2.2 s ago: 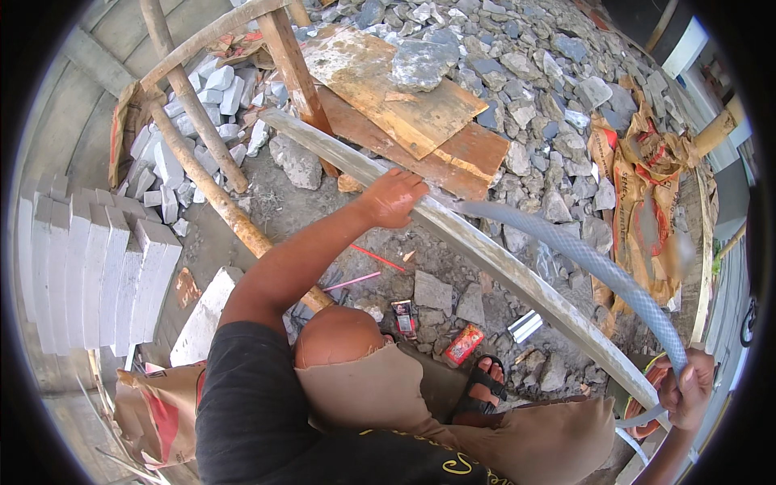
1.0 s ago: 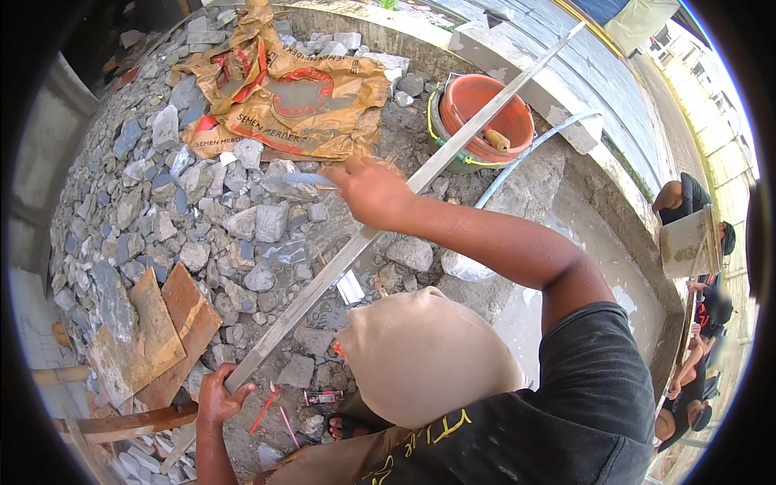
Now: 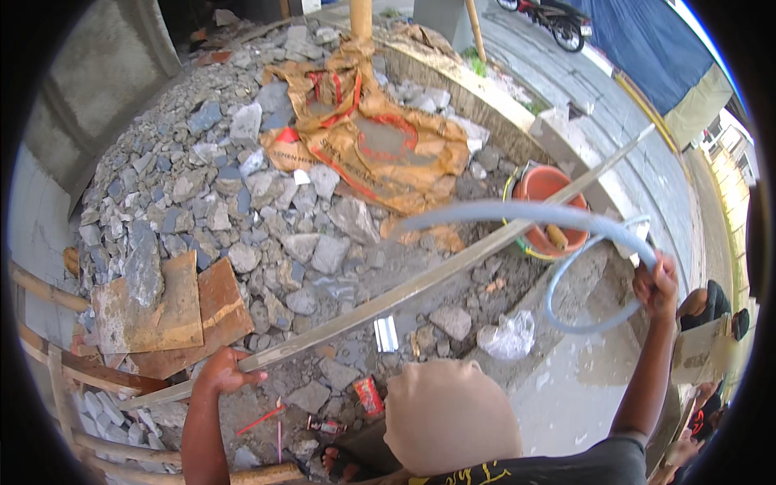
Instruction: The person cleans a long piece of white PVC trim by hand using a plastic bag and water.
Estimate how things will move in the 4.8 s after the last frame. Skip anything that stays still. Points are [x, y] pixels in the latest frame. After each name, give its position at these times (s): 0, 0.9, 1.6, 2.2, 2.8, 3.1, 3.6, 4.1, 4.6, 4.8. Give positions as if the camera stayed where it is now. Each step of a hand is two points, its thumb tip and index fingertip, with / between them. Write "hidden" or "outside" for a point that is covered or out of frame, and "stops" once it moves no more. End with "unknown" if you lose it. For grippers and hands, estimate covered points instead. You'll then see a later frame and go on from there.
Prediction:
long white PVC trim: [418, 284] [411, 280] [431, 268] [404, 300] [407, 306] [437, 286] [380, 316] [403, 303] [460, 277] [443, 284]
light blue water hose: [582, 330] [558, 390] [519, 337] stops
crumpled clear plastic bag: [507, 336] [507, 336] [497, 333] [524, 232] [489, 237] [380, 305] [298, 346] [524, 210] [563, 188] [498, 221]
left hand: [265, 380]/[257, 368] [268, 369]/[258, 362] [270, 371]/[255, 358] [277, 387]/[258, 378] [293, 392]/[273, 387] [293, 391]/[278, 394] [270, 320]/[296, 368] [292, 338]/[297, 379] [295, 361]/[291, 389] [294, 373]/[282, 387]
right hand: [659, 266]/[643, 266] [556, 333]/[548, 327] [477, 349]/[495, 321] [520, 263]/[522, 232] [493, 246]/[494, 231] [403, 324]/[391, 304] [337, 391]/[300, 369] [513, 247]/[521, 215] [557, 204]/[564, 189] [496, 250]/[510, 231]

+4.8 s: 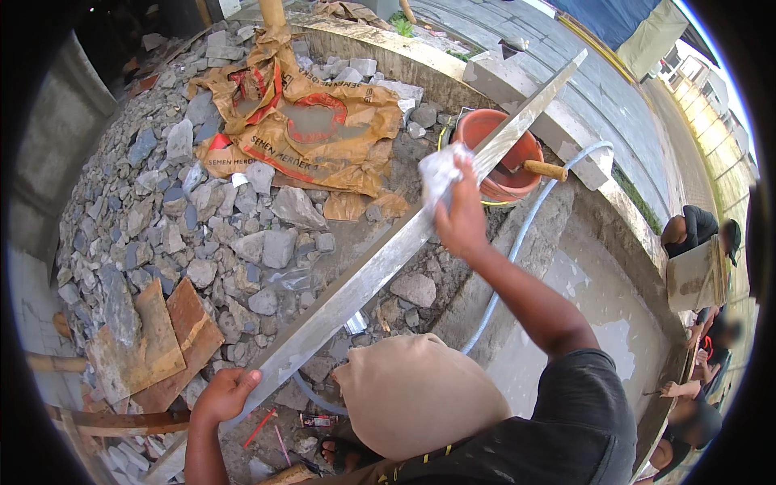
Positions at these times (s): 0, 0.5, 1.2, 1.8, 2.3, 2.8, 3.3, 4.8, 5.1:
long white PVC trim: [394, 252] [409, 265] [367, 295] [330, 327] [343, 307] [280, 355] [302, 323] [351, 275] [323, 306]
crumpled clear plastic bag: [443, 173] [476, 161] [438, 207] [424, 237] [291, 359] [305, 342] [320, 295] [298, 318] [335, 297]
left hand: [261, 375]/[259, 390] [286, 398]/[261, 387] [286, 390]/[246, 380] [287, 378]/[265, 356] [285, 378]/[262, 359] [283, 373]/[262, 351] [278, 372]/[255, 344] [262, 375]/[245, 348] [254, 377]/[235, 354]
right hand: [442, 205]/[454, 182] [483, 169]/[484, 161] [444, 217]/[444, 197] [442, 243]/[422, 217] [326, 359]/[280, 358] [348, 338]/[311, 338] [316, 290]/[292, 285] [323, 330]/[284, 324] [352, 304]/[324, 289]

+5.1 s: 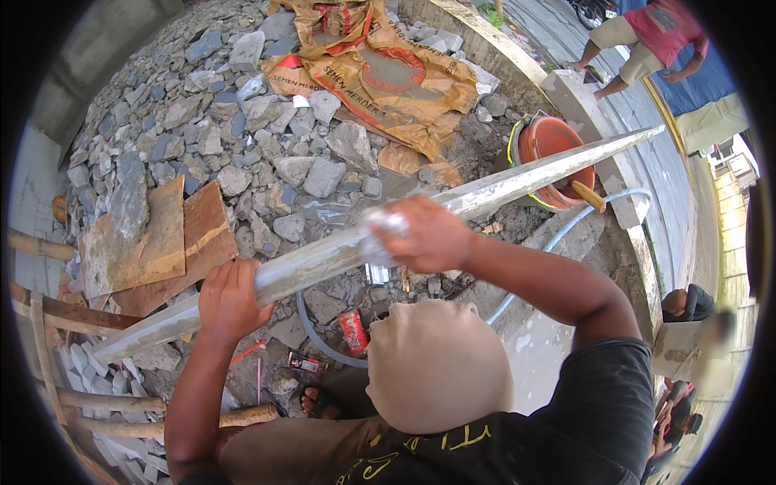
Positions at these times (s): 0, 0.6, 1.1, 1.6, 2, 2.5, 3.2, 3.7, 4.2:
long white PVC trim: [364, 242] [421, 221] [373, 234] [381, 246] [431, 205] [458, 210] [460, 214] [442, 223] [443, 219]
crumpled clear plastic bag: [384, 235] [297, 257] [431, 199] [522, 175] [343, 232] [548, 167] [554, 153] [488, 190] [387, 237]
left hand: [264, 299]/[254, 268] [264, 297]/[254, 270] [267, 284]/[259, 262] [278, 303]/[264, 273] [264, 308]/[256, 272] [226, 348]/[213, 323] [218, 366]/[235, 360] [217, 365]/[235, 359] [209, 362]/[234, 362]
right hand: [398, 248]/[377, 223] [307, 283]/[316, 264] [427, 227]/[428, 202] [515, 196]/[506, 161] [359, 265]/[346, 229] [546, 190]/[539, 163] [545, 178]/[543, 151] [498, 212]/[487, 193] [416, 260]/[398, 244]

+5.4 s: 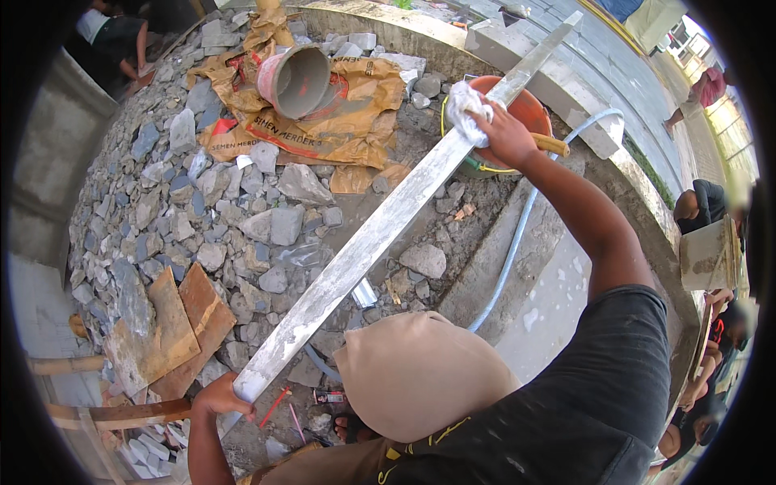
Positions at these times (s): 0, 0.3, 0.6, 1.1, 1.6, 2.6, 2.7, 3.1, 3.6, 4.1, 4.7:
long white PVC trim: [382, 228] [393, 207] [387, 225] [377, 229] [380, 224] [402, 230] [407, 221] [410, 192] [379, 228] [396, 234] [408, 226]
crumpled clear plastic bag: [467, 112] [339, 249] [463, 103] [405, 164] [408, 160] [438, 168] [484, 109] [382, 205] [458, 119] [509, 89] [489, 107]
left hand: [250, 414]/[254, 400] [232, 428]/[249, 413] [230, 425]/[251, 414] [223, 410]/[224, 396] [239, 415]/[236, 395] [232, 445]/[212, 432] [231, 451]/[211, 438] [211, 441]/[190, 431] [197, 437]/[179, 427] [187, 438]/[173, 428] [197, 438]/[178, 429]
right hand: [475, 142]/[458, 118] [377, 276]/[355, 255] [462, 138]/[460, 111] [409, 197]/[407, 163] [412, 173]/[416, 152] [445, 195]/[435, 173] [487, 138]/[478, 120] [376, 268]/[374, 227] [441, 155]/[445, 127] [495, 108]/[492, 100] [487, 123]/[480, 112]

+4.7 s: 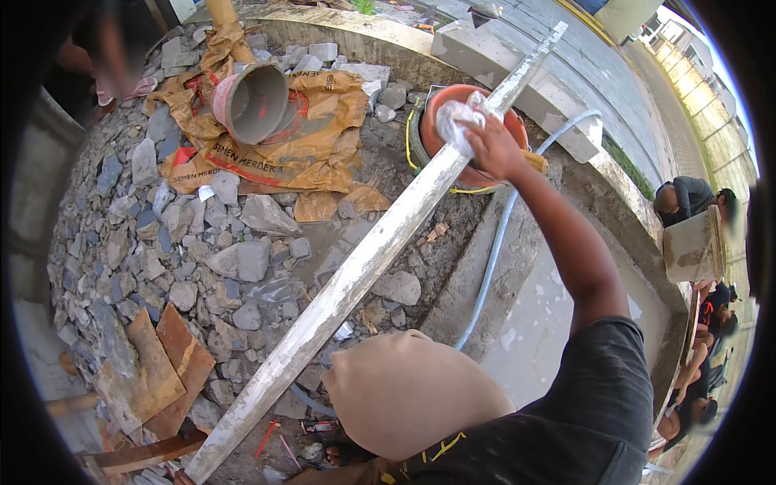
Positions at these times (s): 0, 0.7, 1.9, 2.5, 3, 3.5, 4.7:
long white PVC trim: [382, 245] [387, 250] [332, 263] [320, 288] [311, 289] [333, 242] [342, 245]
crumpled clear plastic bag: [461, 122] [493, 102] [373, 191] [354, 228] [359, 228] [451, 84] [449, 84]
left hand: [198, 475]/[178, 468] [206, 478]/[190, 473] outside/[191, 480] [189, 481]/[188, 472] [196, 483]/[177, 470] [191, 484]/[183, 466] outside/[200, 477]
right hand: [459, 141]/[451, 127] [469, 115]/[468, 106] [394, 230]/[389, 213] [371, 268]/[371, 246] [355, 290]/[361, 240] [423, 120]/[436, 97] [430, 105]/[441, 86]

